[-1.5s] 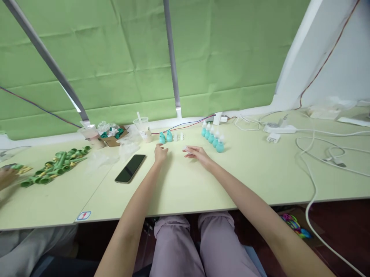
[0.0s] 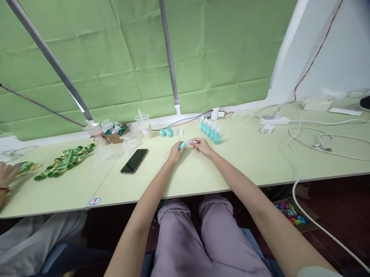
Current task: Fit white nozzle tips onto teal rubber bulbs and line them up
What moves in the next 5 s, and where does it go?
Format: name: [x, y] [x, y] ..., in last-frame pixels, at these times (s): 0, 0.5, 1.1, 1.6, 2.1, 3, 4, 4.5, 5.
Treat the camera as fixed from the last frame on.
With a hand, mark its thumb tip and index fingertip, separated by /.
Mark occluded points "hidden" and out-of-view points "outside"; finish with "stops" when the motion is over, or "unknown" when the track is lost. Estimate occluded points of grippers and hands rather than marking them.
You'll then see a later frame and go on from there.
teal rubber bulb: [182, 145] [183, 148] [184, 146] [185, 144] [192, 143] [192, 129] stops
white nozzle tip: [192, 142] [191, 145] [190, 145] [190, 137] [196, 134] [192, 123] stops
left hand: [185, 147]/[185, 145] [186, 149]/[186, 146] [187, 148]/[188, 145] [179, 138]/[178, 133] [165, 136]/[162, 136] [163, 139]/[161, 138] [168, 141]/[166, 139] [169, 143]/[166, 139] [170, 145]/[167, 140]
right hand: [189, 143]/[189, 142] [188, 147]/[188, 146] [188, 147]/[187, 147] [183, 146]/[183, 139] [189, 144]/[190, 141] [191, 131]/[193, 128] [181, 130]/[181, 127] [176, 134]/[174, 134] [170, 139]/[170, 139]

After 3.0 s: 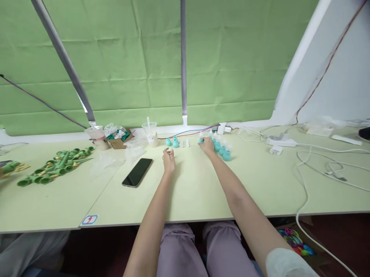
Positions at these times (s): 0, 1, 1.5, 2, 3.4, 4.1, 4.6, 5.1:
left hand: [171, 150]/[169, 148] [176, 151]/[174, 149] [177, 154]/[174, 150] [178, 156]/[175, 150] [180, 157]/[181, 153] [180, 158]/[182, 154] [181, 159]/[182, 155] [184, 153]/[184, 153]
right hand: [199, 143]/[201, 140] [190, 141]/[189, 138] [184, 145]/[181, 144] [177, 150]/[177, 150] [186, 144]/[185, 145] [184, 146]/[183, 148] [183, 155]/[182, 156] [184, 154]/[183, 153]

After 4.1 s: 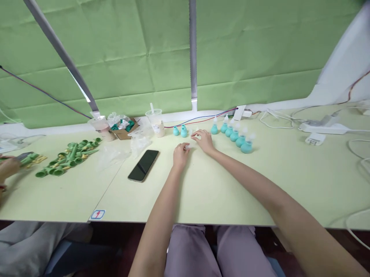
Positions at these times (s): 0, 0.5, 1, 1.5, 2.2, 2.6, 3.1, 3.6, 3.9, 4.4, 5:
left hand: [189, 149]/[190, 145] [190, 151]/[191, 147] [193, 146]/[193, 145] [194, 146]/[191, 145] [193, 143]/[193, 144] [193, 148]/[197, 142] [192, 148]/[196, 143] [190, 148]/[186, 138] [186, 146]/[182, 140] [187, 146]/[183, 141] [186, 147]/[184, 143]
right hand: [193, 136]/[191, 138] [192, 147]/[190, 147] [193, 146]/[192, 145] [192, 151]/[190, 140] [194, 147]/[190, 143] [195, 147]/[192, 143] [195, 145]/[194, 139] [194, 138]/[197, 136] [189, 141]/[189, 139] [188, 143]/[187, 135] [206, 134]/[202, 135]

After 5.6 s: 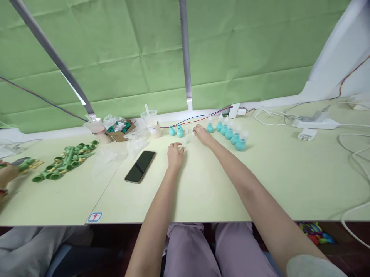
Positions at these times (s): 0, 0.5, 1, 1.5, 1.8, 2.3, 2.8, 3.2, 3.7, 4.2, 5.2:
white nozzle tip: [194, 132] [191, 144] [199, 152] [199, 151] [200, 151] [201, 154] [203, 154] [206, 153] [203, 148] stops
left hand: [182, 148]/[181, 145] [190, 146]/[189, 141] [198, 149]/[195, 143] [195, 149]/[195, 141] [197, 151]/[196, 143] [200, 150]/[195, 147] [201, 148]/[197, 148] [201, 148]/[201, 149] [198, 145]/[198, 146] stops
right hand: [197, 133]/[192, 133] [193, 141]/[193, 139] [197, 148]/[198, 144] [199, 147]/[199, 144] [199, 148]/[199, 144] [199, 148]/[199, 147] [200, 148]/[197, 145] [200, 149]/[199, 145] [201, 145]/[198, 142] stops

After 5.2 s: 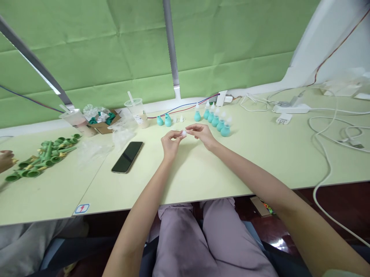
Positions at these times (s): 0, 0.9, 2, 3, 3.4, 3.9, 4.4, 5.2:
white nozzle tip: [184, 133] [189, 136] [190, 129] [192, 130] [190, 132] [192, 136] [190, 132] [189, 131]
left hand: [186, 133]/[183, 133] [188, 135]/[189, 137] [176, 131]/[170, 125] [187, 135]/[188, 135] [188, 134]/[189, 135] [189, 139]/[191, 138] [187, 135]/[188, 130] [174, 126]/[171, 124]
right hand: [187, 132]/[186, 130] [188, 137]/[186, 132] [190, 127]/[187, 128] [191, 130]/[190, 129] [190, 131]/[191, 132] [191, 136]/[195, 137] [190, 132]/[191, 133] [190, 129]/[191, 130]

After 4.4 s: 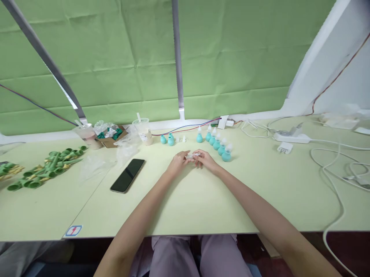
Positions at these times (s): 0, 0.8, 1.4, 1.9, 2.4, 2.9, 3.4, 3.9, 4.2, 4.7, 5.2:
teal rubber bulb: [171, 142] [176, 144] [186, 159] [188, 162] [190, 166] [189, 162] [189, 163] [189, 156] [191, 155] [198, 156] [199, 143]
white nozzle tip: [193, 155] [192, 154] [195, 156] [195, 161] [196, 163] [196, 158] [195, 160] [194, 148] [196, 146] [202, 144] [201, 135]
translucent nozzle collar: [189, 156] [189, 154] [191, 156] [192, 161] [193, 165] [193, 159] [193, 161] [192, 151] [194, 149] [200, 148] [201, 137]
left hand: [189, 157]/[190, 152] [177, 147]/[174, 144] [189, 160]/[189, 160] [191, 165]/[188, 163] [193, 169]/[190, 165] [192, 165]/[190, 161] [193, 164]/[191, 161] [190, 158]/[186, 146] [191, 160]/[186, 144] [166, 146]/[162, 142] [168, 148]/[165, 144]
right hand: [192, 155]/[193, 155] [193, 152]/[194, 153] [191, 158]/[194, 156] [193, 164]/[196, 162] [194, 167]/[195, 165] [194, 164]/[192, 157] [195, 160]/[195, 158] [186, 161]/[185, 150] [188, 158]/[189, 154] [196, 154]/[198, 153] [198, 147]/[200, 145]

